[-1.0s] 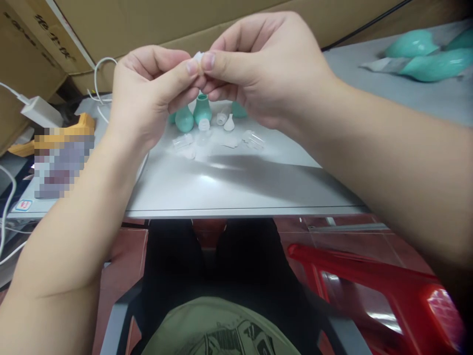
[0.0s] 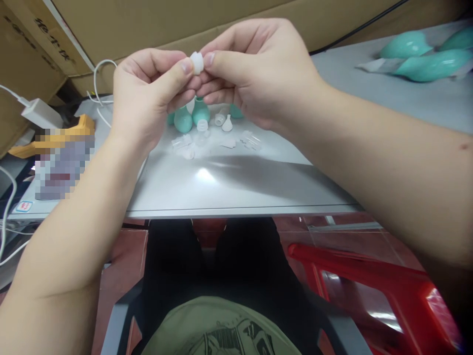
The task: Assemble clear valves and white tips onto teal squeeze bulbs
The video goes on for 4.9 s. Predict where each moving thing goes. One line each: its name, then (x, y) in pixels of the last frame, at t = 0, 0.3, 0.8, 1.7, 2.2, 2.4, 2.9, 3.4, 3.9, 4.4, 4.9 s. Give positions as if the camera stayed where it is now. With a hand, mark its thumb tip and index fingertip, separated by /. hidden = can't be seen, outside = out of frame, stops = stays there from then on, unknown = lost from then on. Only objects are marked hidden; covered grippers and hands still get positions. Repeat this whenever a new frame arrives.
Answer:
white cone tip: (197, 62) (198, 63) (204, 80) hidden hidden hidden (221, 156) stops
clear plastic valve: (251, 140) (251, 140) (251, 140) (242, 140) (239, 140) (238, 139) (236, 141) (237, 170) (236, 165) (213, 67) (217, 68)
left hand: (193, 56)/(192, 63) (197, 55)/(191, 63) (204, 76)/(201, 78) (217, 157)/(218, 157) (222, 159)/(222, 150) (222, 159)/(222, 151) (214, 144)/(214, 142) (211, 132)/(212, 138) (204, 124)/(214, 128) (215, 72)/(219, 63) (238, 84)/(236, 67)
right hand: (204, 60)/(199, 63) (202, 62)/(207, 64) (214, 87)/(207, 75) (241, 152)/(231, 150) (247, 142)/(238, 128) (244, 146)/(234, 135) (252, 127)/(239, 128) (226, 160)/(238, 133) (243, 165)/(234, 161) (192, 87)/(213, 71) (216, 82)/(224, 76)

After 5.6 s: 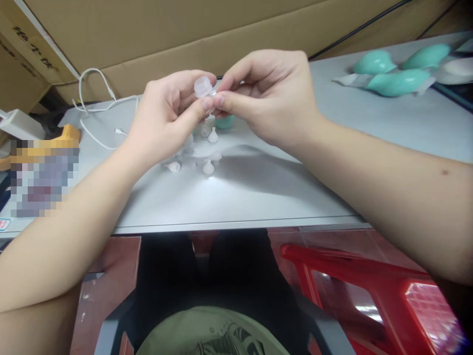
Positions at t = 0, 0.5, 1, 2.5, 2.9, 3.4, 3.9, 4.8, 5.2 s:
clear plastic valve: (205, 90) (199, 99) (198, 101) (193, 96) (190, 94) (191, 95) (190, 95) (195, 102) (199, 102)
left hand: (238, 102)/(227, 100) (218, 111)/(213, 86) (214, 107)/(208, 80) (208, 104)/(206, 79) (212, 102)/(203, 85) (211, 99)/(208, 90) (215, 98)/(203, 91) (219, 109)/(211, 104) (206, 108)/(212, 105)
right hand: (204, 98)/(222, 100) (201, 113)/(217, 115) (202, 110)/(218, 117) (202, 112)/(211, 108) (201, 104)/(203, 100) (197, 107)/(206, 103) (199, 103)/(203, 96) (209, 112)/(212, 110) (213, 104)/(215, 109)

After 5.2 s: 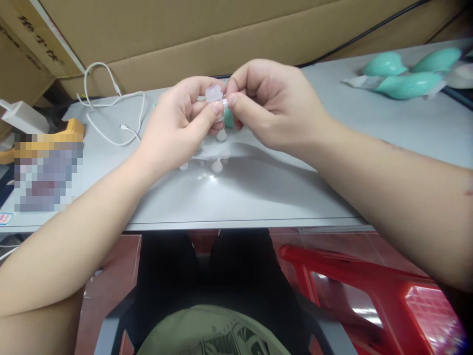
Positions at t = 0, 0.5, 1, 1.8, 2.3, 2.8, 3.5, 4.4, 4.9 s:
clear plastic valve: (215, 97) (217, 98) (211, 92) (217, 99) (210, 94) (215, 98) (219, 98) (215, 93) (215, 108)
left hand: (220, 103)/(228, 100) (221, 106)/(226, 101) (225, 94)/(226, 88) (224, 105)/(227, 98) (220, 98)/(219, 90) (222, 103)/(225, 96) (225, 104)/(227, 97) (230, 94)/(226, 93) (231, 115)/(225, 103)
right hand: (227, 99)/(230, 104) (227, 102)/(236, 105) (219, 100)/(222, 96) (222, 105)/(236, 108) (225, 100)/(240, 101) (224, 101)/(232, 108) (229, 101)/(244, 101) (230, 97)/(235, 100) (242, 121)/(248, 124)

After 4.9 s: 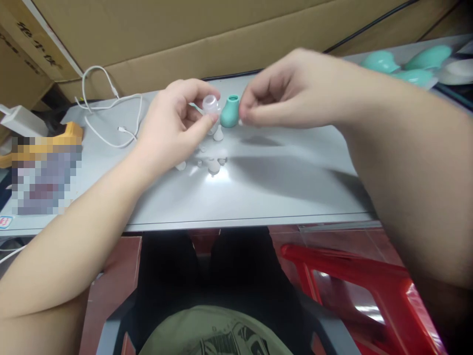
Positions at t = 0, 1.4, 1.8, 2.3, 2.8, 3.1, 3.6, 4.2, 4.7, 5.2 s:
clear plastic valve: (211, 108) (217, 131) (215, 138) (215, 144) stops
white cone tip: (221, 157) (223, 155) (223, 155) (239, 126) (229, 113) (224, 109) (217, 95) (216, 96) (218, 97) (224, 108)
left hand: (227, 115)/(220, 104) (220, 135)/(223, 127) (220, 145)/(221, 140) (219, 153)/(223, 135) (230, 120)/(224, 125) (231, 115)/(216, 125) (217, 104)/(210, 117) (218, 105)/(210, 117) (217, 105)/(220, 108) (221, 117)/(222, 117)
right hand: (238, 121)/(244, 124) (226, 158)/(220, 157) (231, 158)/(219, 159) (236, 136)/(236, 126) (228, 114)/(229, 110) (229, 107)/(222, 102) (220, 87)/(219, 85) (221, 89)/(227, 89) (221, 94)/(225, 92) (234, 110)/(235, 103)

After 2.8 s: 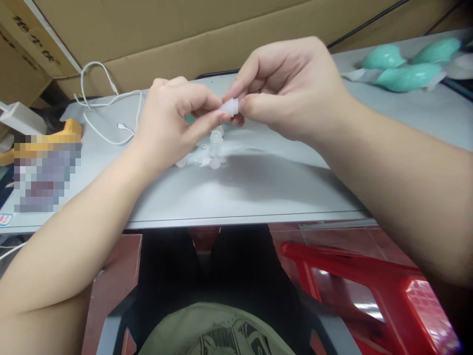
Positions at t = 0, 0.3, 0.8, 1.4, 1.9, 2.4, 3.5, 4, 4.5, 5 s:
white cone tip: (230, 107) (225, 103) (217, 89) (216, 90) (218, 91) (225, 102) hidden (219, 154) stops
white cone tip: hidden hidden hidden hidden hidden hidden hidden (224, 128) (234, 126) (222, 100)
left hand: (231, 115)/(225, 120) (232, 110)/(216, 120) (218, 99)/(211, 113) (218, 100)/(210, 112) (217, 100)/(221, 103) (222, 112)/(223, 113) (220, 147)/(222, 151) (222, 138)/(223, 139) (219, 130)/(221, 130) (240, 110)/(235, 95)
right hand: (229, 109)/(230, 104) (230, 102)/(223, 96) (221, 81)/(219, 79) (222, 83)/(228, 83) (222, 89)/(226, 86) (235, 106)/(237, 97) (235, 132)/(231, 132) (234, 119)/(227, 122) (238, 121)/(238, 121) (225, 95)/(225, 93)

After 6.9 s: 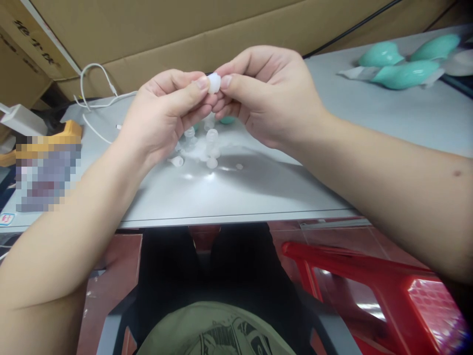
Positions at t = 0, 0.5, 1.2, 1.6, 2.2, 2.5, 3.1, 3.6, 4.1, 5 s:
white cone tip: (213, 84) (212, 83) (213, 84) (213, 88) (222, 117) (223, 131) (225, 136) stops
clear plastic valve: (209, 121) (209, 121) (209, 121) (209, 121) (209, 121) (209, 121) (209, 121) (209, 121) (209, 124) (194, 118)
left hand: (205, 83)/(198, 84) (226, 79)/(201, 89) (210, 73)/(204, 83) (222, 78)/(207, 88) (217, 114)/(223, 117) (213, 128)/(224, 137) (210, 102)/(228, 111) (198, 105)/(212, 109) (201, 108)/(211, 112) (200, 106)/(208, 108)
right hand: (216, 82)/(219, 83) (210, 87)/(220, 87) (212, 88)/(217, 82) (207, 93)/(220, 89) (236, 139)/(235, 133) (233, 142)/(237, 137) (220, 106)/(216, 108) (219, 117)/(203, 126) (219, 123)/(209, 124) (210, 118)/(212, 111)

